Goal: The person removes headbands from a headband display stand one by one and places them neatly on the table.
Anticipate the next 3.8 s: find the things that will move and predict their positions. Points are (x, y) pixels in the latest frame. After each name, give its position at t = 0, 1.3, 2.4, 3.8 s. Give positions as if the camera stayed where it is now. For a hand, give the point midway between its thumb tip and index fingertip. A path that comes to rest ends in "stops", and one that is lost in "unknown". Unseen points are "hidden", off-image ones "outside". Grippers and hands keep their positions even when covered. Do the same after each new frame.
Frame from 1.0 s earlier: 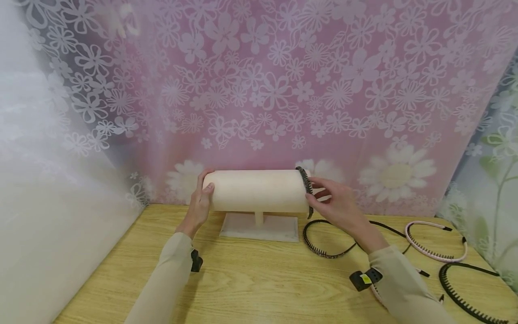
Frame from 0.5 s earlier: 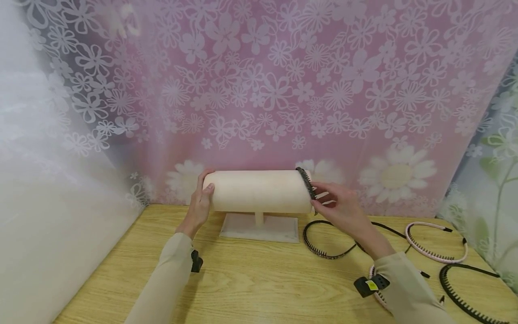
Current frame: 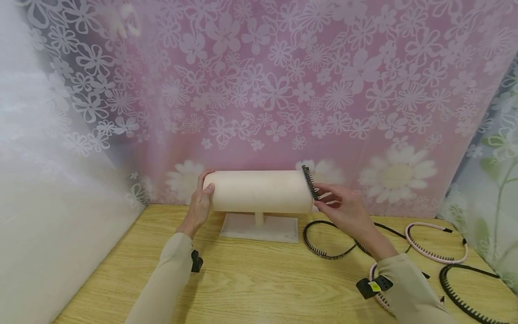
black toothed headband: (310, 184) (323, 205) (324, 254) hidden
right hand: (319, 195) (336, 220) (334, 269) unknown

